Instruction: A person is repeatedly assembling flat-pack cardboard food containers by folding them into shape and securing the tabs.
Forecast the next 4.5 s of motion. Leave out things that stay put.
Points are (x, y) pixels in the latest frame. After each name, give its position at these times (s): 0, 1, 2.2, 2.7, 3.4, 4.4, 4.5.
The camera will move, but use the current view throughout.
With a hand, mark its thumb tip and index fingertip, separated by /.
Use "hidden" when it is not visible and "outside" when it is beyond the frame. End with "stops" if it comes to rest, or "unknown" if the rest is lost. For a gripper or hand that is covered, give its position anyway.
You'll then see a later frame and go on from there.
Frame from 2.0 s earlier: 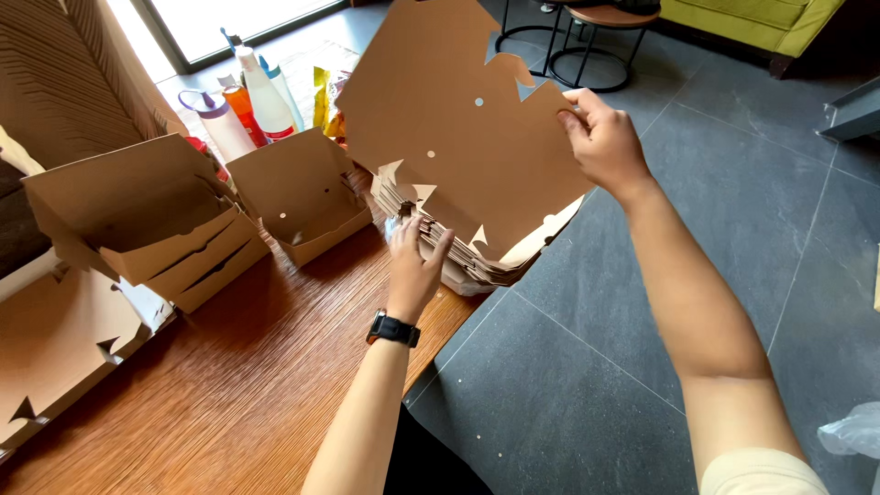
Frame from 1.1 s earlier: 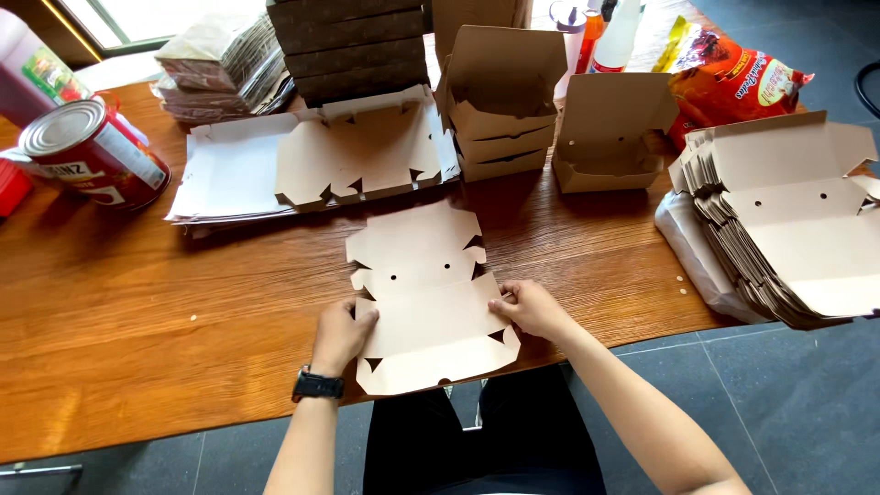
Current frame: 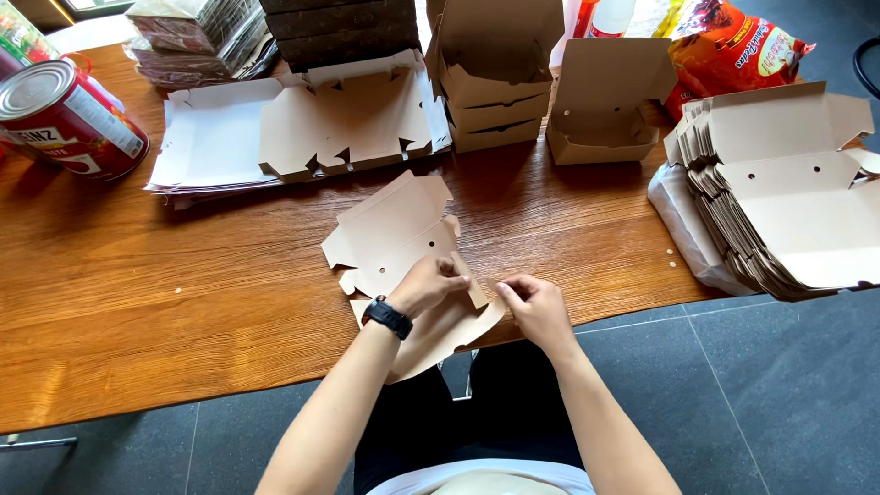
brown cardboard food container: (410, 275) (402, 268) (395, 265) (403, 276) (404, 272) (403, 284) (401, 285)
left hand: (475, 283)/(472, 288) (467, 279)/(467, 279) (462, 276)/(453, 272) (397, 301)/(421, 301) (450, 311)/(451, 314) (470, 292)/(472, 293) (472, 294)/(472, 290)
right hand: (500, 287)/(497, 286) (476, 275)/(483, 282) (465, 274)/(472, 280) (478, 249)/(485, 249) (482, 319)/(480, 313) (484, 294)/(484, 305) (484, 292)/(486, 303)

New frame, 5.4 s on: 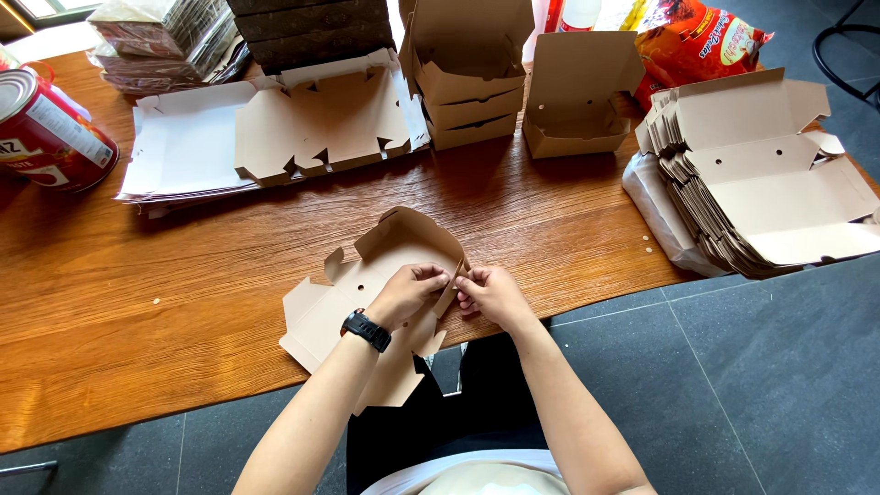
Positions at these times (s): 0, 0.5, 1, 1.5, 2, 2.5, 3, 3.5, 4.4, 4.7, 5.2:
brown cardboard food container: (378, 302) (378, 307) (374, 318) (372, 280) (369, 289) (372, 312) (374, 323) (379, 333) (376, 323) (391, 341) (381, 323)
left hand: (447, 281)/(453, 276) (453, 287)/(459, 273) (462, 307)/(452, 279) (447, 292)/(451, 290) (435, 285)/(434, 281) (421, 284)/(415, 286) (426, 288)/(424, 293) (428, 305)/(432, 307) (425, 297)/(430, 283) (436, 293)/(436, 284) (428, 283)/(421, 285)
right hand: (456, 280)/(457, 290) (463, 270)/(463, 285) (450, 272)/(452, 283) (456, 285)/(453, 279) (428, 326)/(442, 321) (446, 305)/(442, 312) (441, 339)/(444, 342) (443, 304)/(439, 304) (440, 296)/(441, 303) (443, 292)/(446, 298) (420, 272)/(434, 283)

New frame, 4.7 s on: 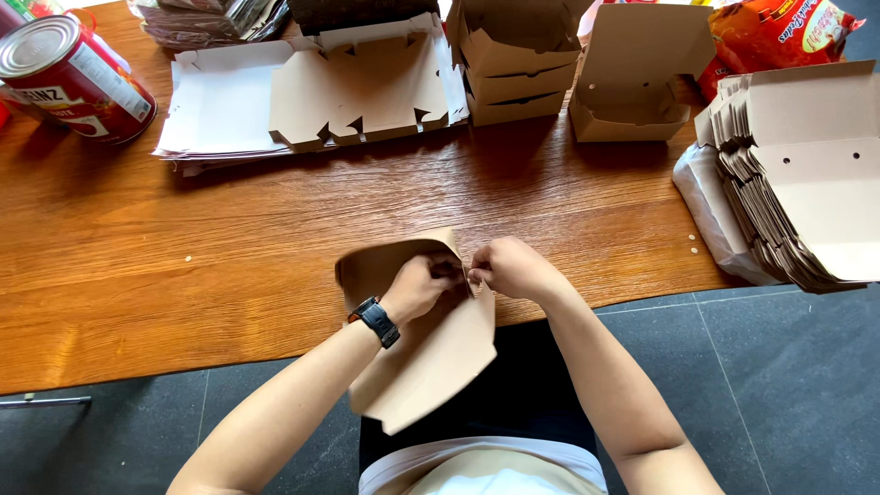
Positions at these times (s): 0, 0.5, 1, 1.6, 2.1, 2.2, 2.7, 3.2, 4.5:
brown cardboard food container: (417, 319) (409, 301) (418, 301) (427, 261) (436, 226) (436, 224) (429, 231) (417, 229) (406, 225)
left hand: (466, 275)/(466, 266) (459, 265)/(451, 265) (445, 247)/(446, 263) (388, 327)/(397, 326) (449, 298)/(451, 294) (453, 295)/(454, 291) (451, 280)/(452, 274) (449, 281)/(452, 274) (447, 278)/(446, 269)
right hand: (473, 275)/(476, 281) (452, 253)/(466, 265) (470, 305)/(469, 262) (486, 253)/(470, 250) (484, 287)/(486, 280) (493, 270)/(491, 273) (474, 276)/(473, 279) (465, 274)/(461, 281) (450, 268)/(450, 273)

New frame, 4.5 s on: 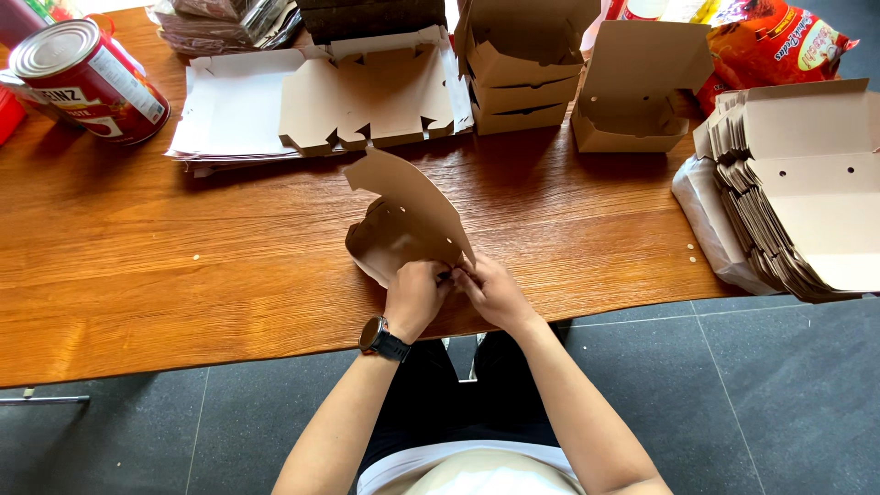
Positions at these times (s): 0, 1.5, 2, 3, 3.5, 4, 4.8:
brown cardboard food container: (410, 227) (438, 273) (438, 292) (449, 275) (456, 283) (458, 284) (486, 293)
left hand: (449, 280)/(448, 271) (459, 225)/(455, 227) (479, 239)/(477, 235) (380, 251)/(373, 242) (397, 258)/(420, 236) (396, 240)/(404, 240) (422, 283)/(422, 245)
right hand: (452, 270)/(452, 275) (490, 254)/(484, 231) (484, 242)/(486, 248) (495, 236)/(492, 232) (501, 224)/(493, 211) (498, 238)/(489, 226) (506, 236)/(499, 226)

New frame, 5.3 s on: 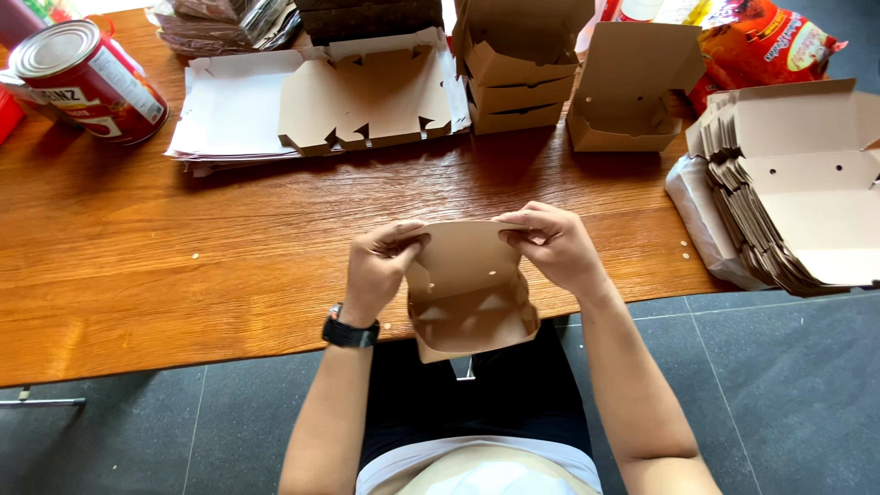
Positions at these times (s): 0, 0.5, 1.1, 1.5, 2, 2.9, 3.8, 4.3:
brown cardboard food container: (469, 289) (474, 300) (499, 257) (614, 156) (657, 65) (639, 72) stops
left hand: (421, 245)/(427, 227) (417, 250)/(426, 255) (426, 225)/(438, 216) (559, 109)/(554, 71) (593, 141)/(591, 115) (593, 152)/(580, 128) (742, 217)/(768, 198) (764, 233)/(775, 215)
right hand: (505, 237)/(499, 220) (514, 241)/(508, 247) (518, 319)/(519, 292) (609, 226)/(602, 226) (643, 123)/(642, 126) (621, 134)/(614, 133) outside outside

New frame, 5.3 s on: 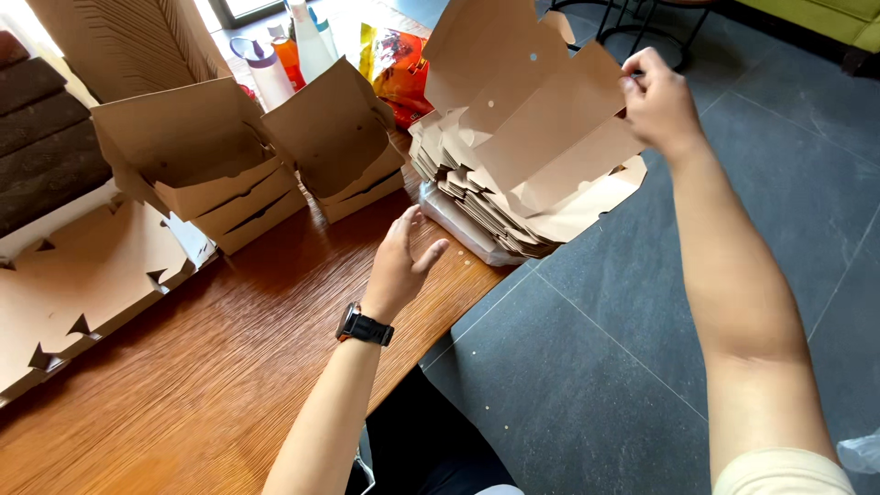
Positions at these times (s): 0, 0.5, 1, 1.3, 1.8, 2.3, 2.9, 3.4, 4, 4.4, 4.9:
brown cardboard food container: (529, 94) (406, 104) (202, 345) (240, 400) (213, 412) (209, 415) (190, 432) (196, 416) (189, 423) (183, 428) (184, 428)
left hand: (447, 243)/(421, 207) (351, 223)/(343, 202) (98, 453)/(105, 453) (175, 481)/(180, 485) (302, 364)/(271, 376) (272, 391)/(276, 390) (260, 419)/(263, 419) (280, 421)/(281, 419) (276, 423)/(277, 427) (276, 422)/(276, 420) (247, 452)/(277, 431)
right hand: (628, 81)/(626, 81) (529, 78)/(537, 74) (314, 338)/(317, 334) (320, 380)/(324, 375) (319, 431)/(331, 399) (323, 407)/(321, 409) (274, 417)/(277, 418) (286, 406)/(300, 411) (271, 407)/(287, 413) (275, 405)/(293, 407) (274, 397)/(291, 397)

